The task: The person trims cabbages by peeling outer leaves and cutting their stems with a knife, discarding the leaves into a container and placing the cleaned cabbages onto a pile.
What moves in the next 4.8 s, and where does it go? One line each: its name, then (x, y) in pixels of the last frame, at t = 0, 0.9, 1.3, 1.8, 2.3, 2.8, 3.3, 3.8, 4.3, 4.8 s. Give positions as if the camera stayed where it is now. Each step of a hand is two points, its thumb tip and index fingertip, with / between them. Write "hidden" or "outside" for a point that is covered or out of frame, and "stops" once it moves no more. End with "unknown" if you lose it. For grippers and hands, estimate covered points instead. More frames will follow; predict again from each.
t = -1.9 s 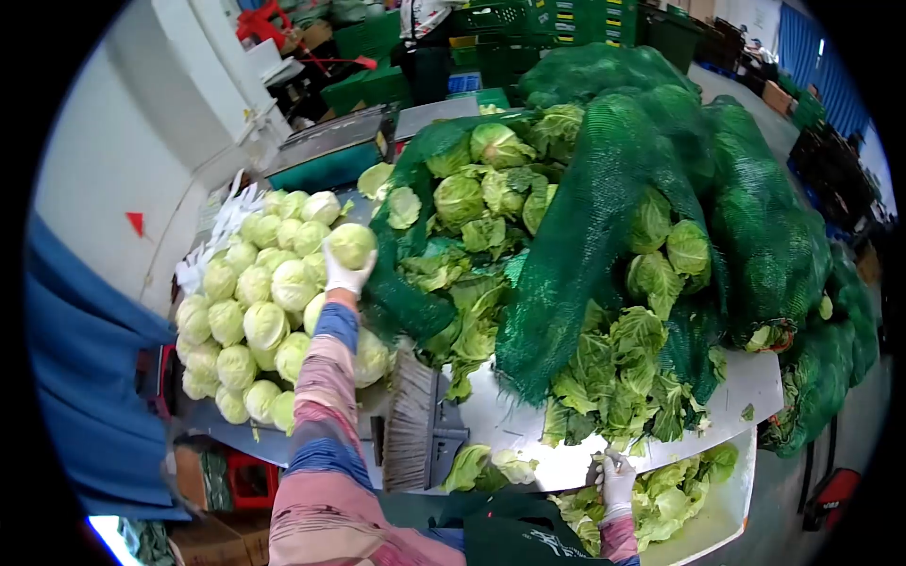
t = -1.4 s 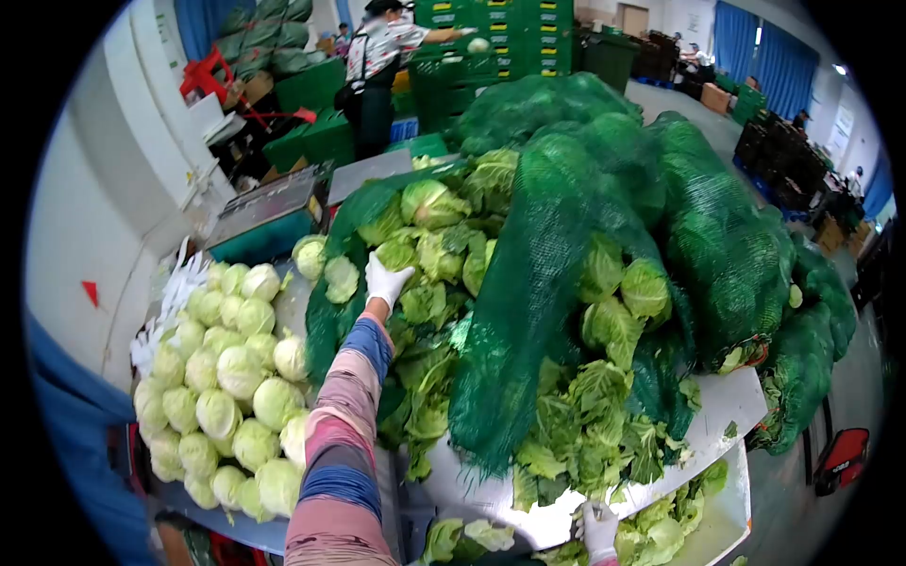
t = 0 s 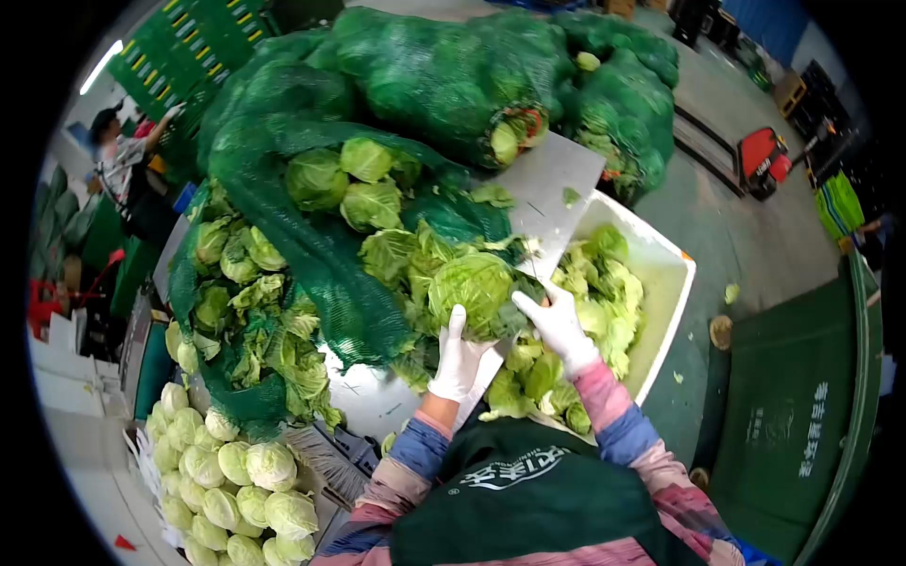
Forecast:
pale green cabbage: (470, 293) (466, 356) (464, 362) (469, 362) (486, 367) (472, 352) (479, 354) (470, 362) (481, 353) (488, 358)
small knife: (534, 266) (509, 329) (494, 352) (503, 351) (508, 339) (583, 316) (480, 337) (492, 337) (503, 337) (493, 338)
left hand: (461, 310)/(467, 294) (485, 380)/(438, 342) (482, 384)/(438, 341) (486, 377)/(442, 340) (507, 391)/(468, 351) (472, 360)/(443, 350) (488, 355)/(462, 337) (471, 375)/(445, 360) (498, 358)/(457, 355) (505, 371)/(461, 362)
right hand: (513, 300)/(519, 284) (528, 362)/(533, 350) (505, 372)/(509, 364) (508, 362)/(513, 362) (519, 366)/(515, 330) (560, 330)/(574, 306) (499, 353)/(497, 314) (553, 310)/(561, 292) (514, 361)/(525, 333) (549, 324)/(547, 323)

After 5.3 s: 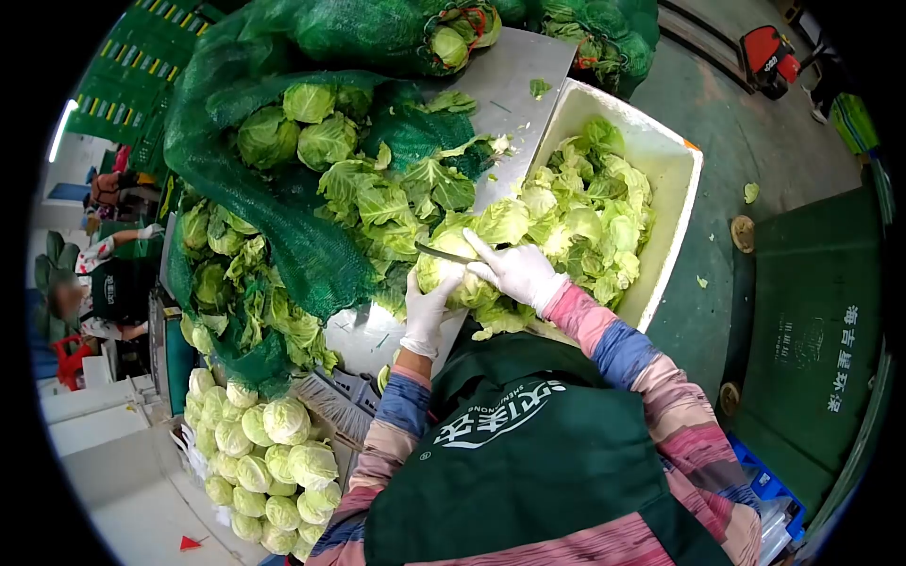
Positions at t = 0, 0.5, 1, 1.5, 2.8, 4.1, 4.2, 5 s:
pale green cabbage: (454, 266) (454, 266) (450, 279) (464, 286) (454, 281) (455, 273) (444, 280) (444, 277)
small knife: (444, 255) (445, 243) (517, 191) (449, 216) (489, 211) hidden hidden (493, 217)
left hand: (456, 275)/(428, 263) (451, 268)/(432, 259) (439, 299)/(423, 277) (463, 310)/(434, 265) (435, 306)/(421, 273) (461, 301)/(420, 247) (451, 314)/(409, 257) (448, 311)/(412, 261)
right hand: (472, 271)/(465, 229) (463, 252)/(462, 226) (521, 213)/(542, 192) (457, 243)/(468, 227) (499, 223)/(493, 210) (500, 215)/(503, 211) (498, 222)/(502, 218) (490, 238)/(506, 228)

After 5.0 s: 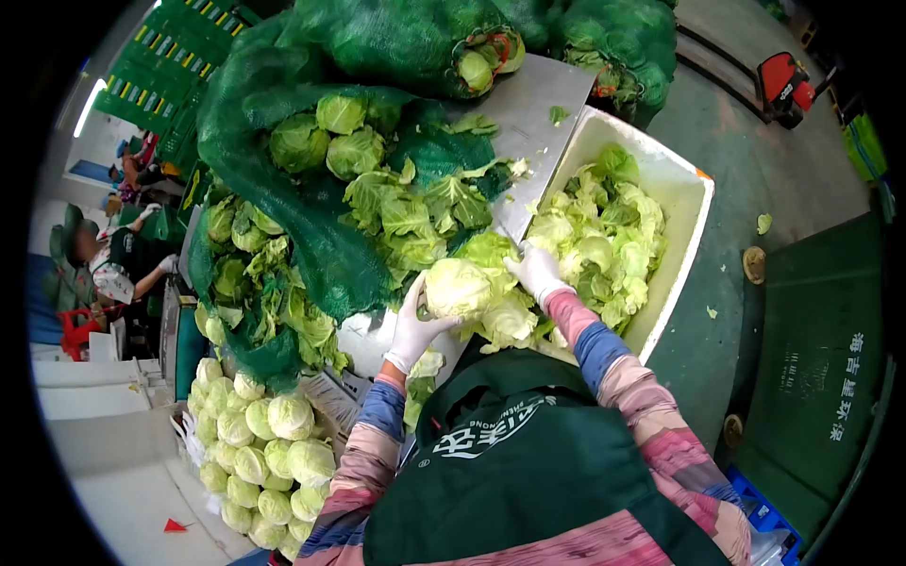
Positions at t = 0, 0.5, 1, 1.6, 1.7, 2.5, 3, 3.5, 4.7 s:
pale green cabbage: (457, 289) (470, 277) (465, 297) (459, 314) (439, 311) (388, 301) (237, 373) (206, 343) (206, 343)
pale green cabbage: (265, 221) (265, 221) (265, 221) (265, 221) (265, 221) (265, 221) (265, 221) (265, 221) (370, 272)
small knife: (508, 236) (460, 263) (509, 226) (473, 242) (496, 243) (542, 258) (547, 259) (462, 264) (421, 188)
left hand: (459, 321)/(428, 271) (484, 303)/(447, 258) (463, 339)/(434, 287) (462, 338)/(432, 301) (436, 331)/(425, 302) (349, 306)/(373, 272) (214, 392)/(224, 375) (261, 233)/(269, 240) (310, 277)/(338, 258)
right hand: (504, 256)/(520, 248) (480, 279)/(484, 244) (520, 236)/(527, 236) (486, 271)/(497, 262) (511, 266)/(520, 251) (543, 272)/(550, 260) (550, 273)/(551, 267) (471, 284)/(477, 281) (408, 234)/(422, 198)

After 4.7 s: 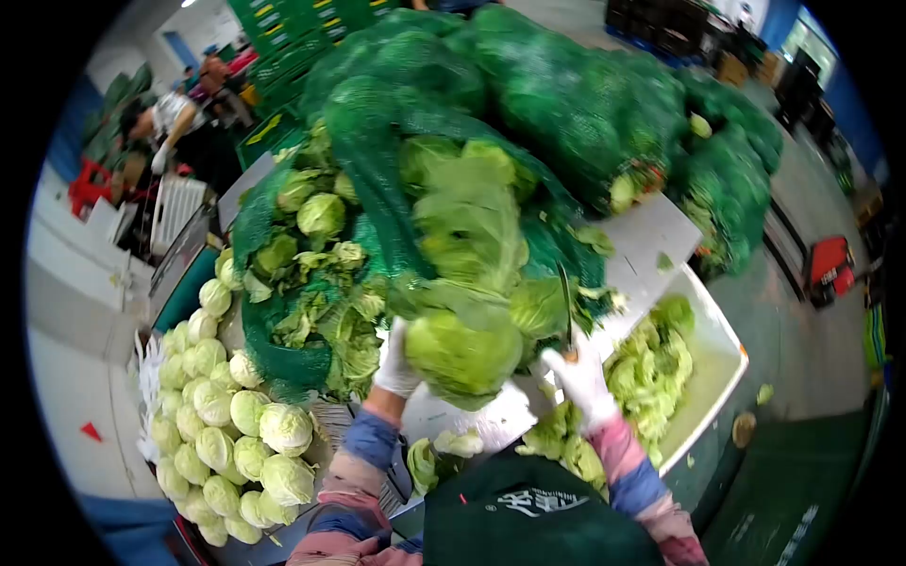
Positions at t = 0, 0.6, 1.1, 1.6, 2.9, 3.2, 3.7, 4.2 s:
pale green cabbage: (462, 347) (564, 382) (549, 394) (560, 396) (545, 386) (541, 391) (548, 389) (544, 380)
small knife: (568, 304) (618, 356) (600, 370) (581, 384) (585, 371) (580, 362) (601, 379) (556, 359)
large dark green cabbage leaf: (538, 307) (637, 313) (631, 356) (647, 390) (647, 390) (647, 390) hidden hidden
left hand: (399, 324)/(430, 314) (572, 369)/(560, 356) (535, 403)/(524, 360) (570, 414)/(540, 359) (547, 389)/(515, 365) (538, 402)/(512, 371) (537, 392)/(515, 357) (541, 367)/(531, 345)
right hand: (542, 344)/(557, 310) (591, 362)/(627, 343) (614, 383)/(617, 395) (592, 416)/(598, 407) (584, 389)/(586, 372) (578, 378)/(584, 381) (604, 386)/(606, 371) (571, 377)/(578, 351)

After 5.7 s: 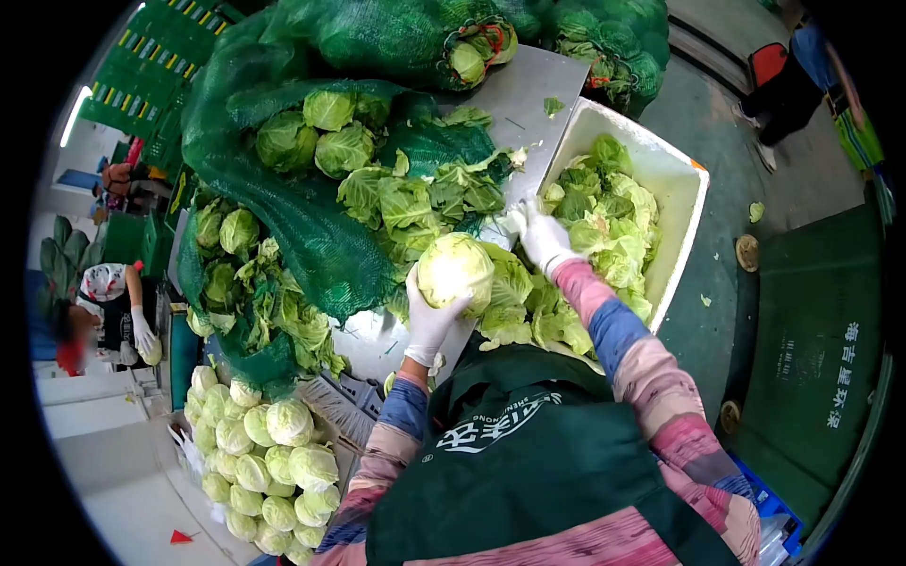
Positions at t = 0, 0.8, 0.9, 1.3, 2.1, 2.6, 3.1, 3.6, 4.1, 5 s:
pale green cabbage: (454, 273) (471, 257) (471, 253) (473, 254) (449, 287) (452, 296) (446, 301) (480, 269) (479, 272) (470, 277)
small knife: (498, 215) (497, 230) (498, 231) (503, 235) (478, 235) (467, 249) (500, 233) (497, 227) (480, 241) (494, 243)
left hand: (468, 297)/(423, 264) (496, 273)/(440, 244) (497, 268)/(441, 243) (502, 269)/(440, 246) (450, 314)/(415, 286) (466, 312)/(419, 296) (438, 318)/(420, 308) (495, 286)/(446, 241) (497, 290)/(447, 245) (474, 303)/(431, 263)
right hand: (513, 216)/(531, 194) (493, 253)/(504, 238) (493, 244)/(508, 248) (494, 244)/(505, 238) (472, 257)/(490, 242) (456, 285)/(476, 219) (497, 251)/(512, 246) (504, 244)/(503, 234) (490, 248)/(507, 257) (482, 260)/(500, 225)

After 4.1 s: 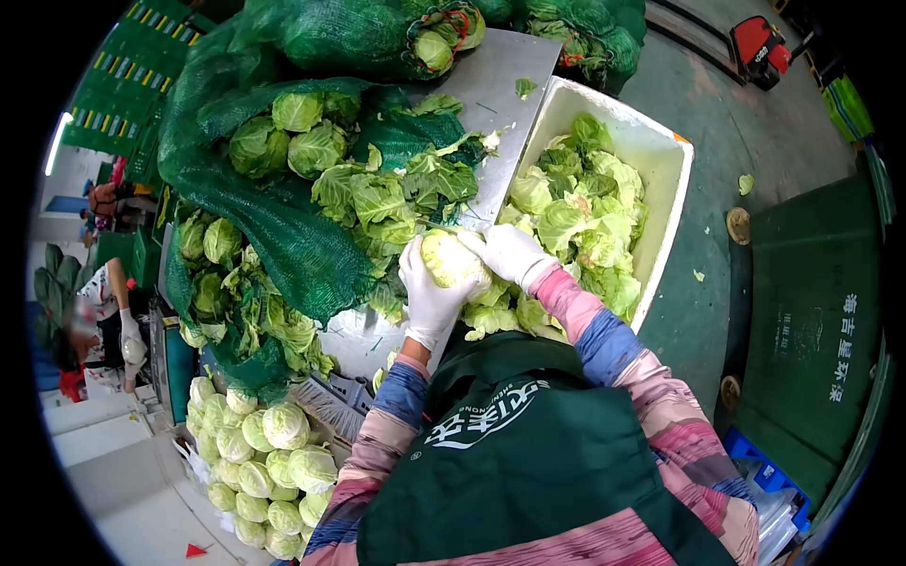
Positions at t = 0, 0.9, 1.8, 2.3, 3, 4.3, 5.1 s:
pale green cabbage: (454, 262) (446, 268) (449, 264) (453, 258) (440, 284) (459, 266) (438, 297)
small knife: (453, 231) (468, 231) (478, 237) (448, 251) (523, 208) (441, 248) (473, 264)
left hand: (475, 279)/(419, 237) (452, 294)/(405, 257) (475, 280)/(408, 242) (477, 283)/(421, 239) (459, 316)/(397, 275) (476, 290)/(424, 250) (446, 338)/(410, 283)
right hand: (463, 237)/(484, 244) (455, 249)/(473, 212) (478, 255)/(483, 228) (469, 277)/(483, 234) (518, 215)/(523, 207) (467, 261)/(465, 232) (455, 284)/(468, 274)

